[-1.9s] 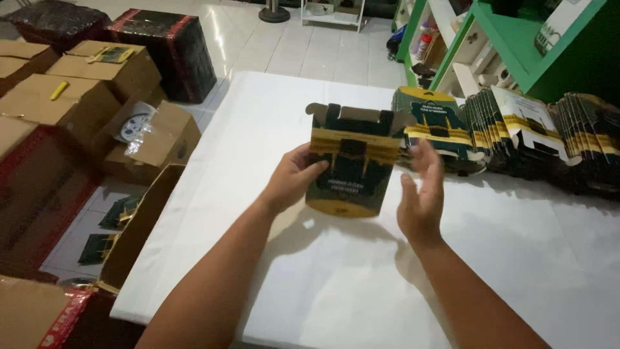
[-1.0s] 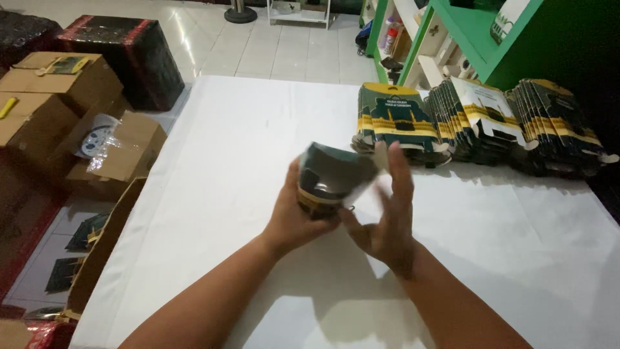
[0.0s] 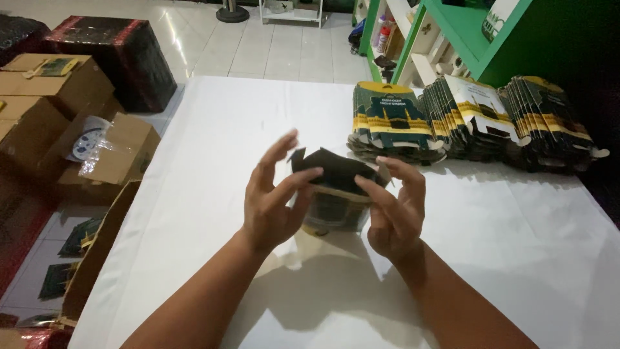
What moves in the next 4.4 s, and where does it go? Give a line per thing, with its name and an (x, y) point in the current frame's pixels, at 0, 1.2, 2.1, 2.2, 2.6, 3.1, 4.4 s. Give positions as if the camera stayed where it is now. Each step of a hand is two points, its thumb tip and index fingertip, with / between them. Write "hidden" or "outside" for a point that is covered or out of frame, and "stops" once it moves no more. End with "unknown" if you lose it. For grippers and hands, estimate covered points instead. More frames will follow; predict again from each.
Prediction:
green and yellow gift box: (337, 191) (348, 182) (344, 183) (344, 184) (335, 181) (363, 174) (329, 179)
left hand: (312, 179)/(321, 172) (355, 250)/(355, 189) (345, 218)/(343, 196) (344, 219)/(341, 198) (338, 215)/(340, 198) (336, 213)/(351, 175) (339, 220)/(318, 176)
right hand: (376, 204)/(357, 184) (330, 227)/(357, 196) (347, 204)/(354, 198) (343, 211)/(349, 198) (324, 218)/(349, 192) (366, 174)/(376, 164) (338, 215)/(339, 204)

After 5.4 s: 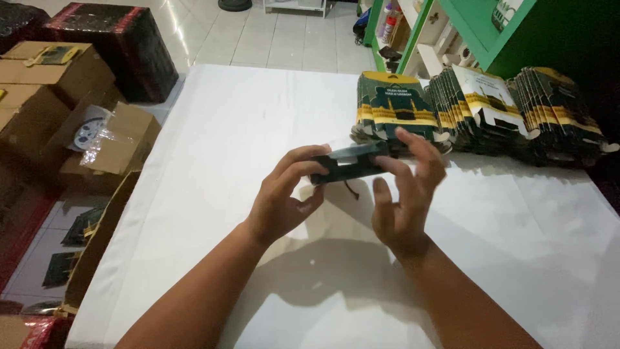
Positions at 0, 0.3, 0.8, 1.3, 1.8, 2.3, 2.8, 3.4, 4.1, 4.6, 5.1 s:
green and yellow gift box: (349, 164) (350, 172) (350, 175) (352, 177) (336, 170) (333, 174) (323, 172) (343, 157) (336, 176) (348, 187) (346, 184)
left hand: (326, 184)/(328, 171) (327, 188)/(337, 184) (334, 198)/(325, 183) (338, 198)/(324, 184) (322, 188)/(338, 172) (335, 196)/(342, 180) (327, 192)/(328, 182) (322, 173)/(317, 147) (340, 216)/(340, 172) (339, 227)/(352, 198) (342, 219)/(334, 183)
right hand: (379, 183)/(377, 169) (337, 191)/(370, 141) (342, 186)/(350, 181) (346, 187)/(357, 187) (355, 184)/(347, 160) (347, 184)/(346, 171) (330, 198)/(341, 170) (367, 167)/(371, 152) (355, 202)/(364, 158) (373, 180)/(369, 157) (352, 187)/(362, 146)

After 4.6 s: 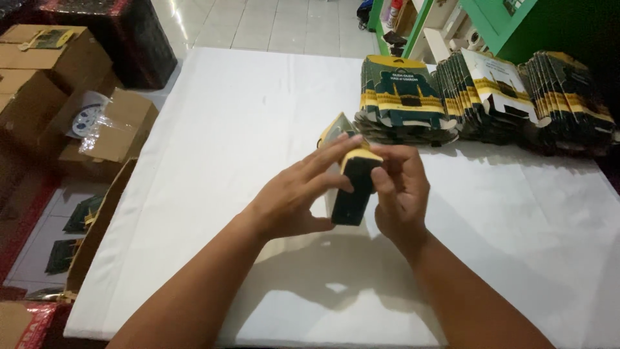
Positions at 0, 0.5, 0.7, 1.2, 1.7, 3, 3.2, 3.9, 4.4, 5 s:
green and yellow gift box: (351, 176) (348, 173) (348, 165) (338, 167) (340, 173) (332, 164) (337, 174) (330, 167) (337, 175) (327, 166)
left hand: (340, 217)/(354, 188) (344, 210)/(336, 171) (347, 205)/(338, 166) (339, 185)/(326, 145) (340, 200)/(332, 155) (340, 188)/(301, 108) (329, 187)/(326, 146) (329, 199)/(310, 117) (330, 204)/(323, 126) (308, 164)/(322, 131)
right hand: (377, 169)/(373, 144) (354, 176)/(366, 133) (342, 201)/(379, 128) (345, 189)/(365, 139) (343, 191)/(359, 157) (340, 177)/(359, 167) (340, 181)/(360, 155) (362, 165)/(359, 162) (366, 198)/(351, 189) (347, 179)/(351, 160)

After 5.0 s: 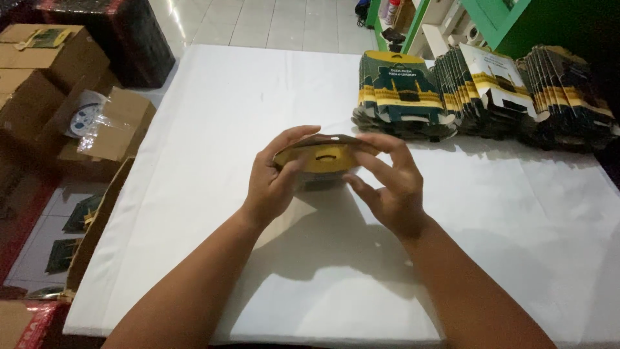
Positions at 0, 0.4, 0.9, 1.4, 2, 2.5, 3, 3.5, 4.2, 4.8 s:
green and yellow gift box: (325, 162) (324, 161) (322, 161) (332, 160) (324, 157) (59, 163) hidden hidden hidden hidden
green and yellow gift box: (401, 84) (401, 84) (401, 84) (401, 84) (401, 84) (401, 84) (401, 84) (401, 84) (363, 125) (326, 165)
left hand: (305, 159)/(319, 127) (298, 156)/(314, 136) (322, 170)/(298, 156) (326, 167)/(320, 163) (320, 182)/(297, 142) (47, 178)/(13, 172) (165, 137)/(150, 118) (327, 181)/(331, 156) (315, 144)/(321, 136) (299, 147)/(310, 148)
right hand: (345, 175)/(349, 155) (344, 170)/(357, 150) (341, 174)/(358, 158) (328, 169)/(323, 144) (349, 165)/(378, 119) (324, 208)/(314, 183) (313, 210)/(307, 184) (385, 102)/(390, 106) (446, 29)/(447, 20) (348, 148)/(349, 153)

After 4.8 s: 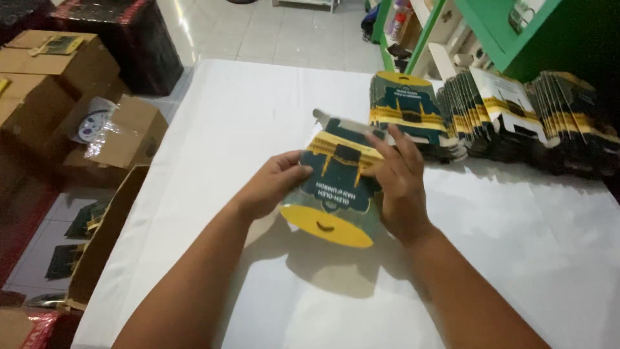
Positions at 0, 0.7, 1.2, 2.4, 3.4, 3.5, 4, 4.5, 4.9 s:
green and yellow gift box: (337, 182) (338, 152) (351, 171) (340, 157) (358, 165) (357, 164) (353, 163) (355, 169) (361, 166)
left hand: (315, 167)/(325, 168) (343, 199)/(317, 136) (362, 207)/(331, 141) (338, 175)/(347, 157) (356, 205)/(353, 186) (356, 207)/(351, 186) (354, 199)/(362, 196) (331, 180)/(326, 140) (354, 205)/(357, 169)
right hand: (363, 170)/(363, 175) (354, 191)/(365, 155) (363, 191)/(402, 168) (356, 198)/(360, 182) (347, 203)/(360, 178) (348, 207)/(356, 182) (351, 207)/(357, 195) (376, 180)/(389, 176) (358, 207)/(352, 189)

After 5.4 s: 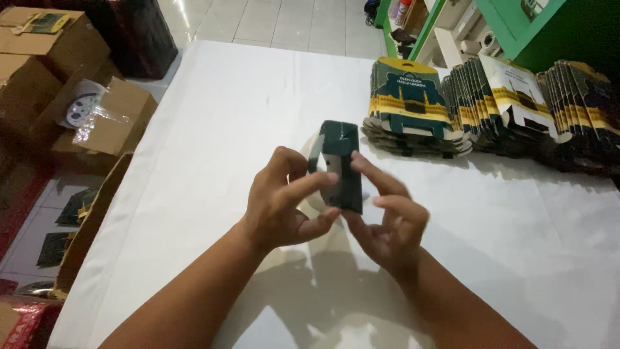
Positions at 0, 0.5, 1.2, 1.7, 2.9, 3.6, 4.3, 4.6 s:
green and yellow gift box: (337, 167) (329, 157) (346, 147) (359, 171) (353, 173) (337, 169) (328, 166) (344, 150)
left hand: (338, 209)/(337, 177) (332, 202)/(311, 170) (330, 176)/(318, 141) (333, 185)/(343, 175) (338, 192)/(325, 179) (340, 195)/(346, 181) (332, 174)/(326, 168) (325, 167)/(311, 142)
right hand: (340, 209)/(378, 201) (335, 202)/(333, 196) (334, 246)/(328, 187) (357, 188)/(364, 168) (355, 186)/(361, 185) (348, 185)/(350, 179) (348, 186)/(352, 171) (372, 173)/(381, 155)

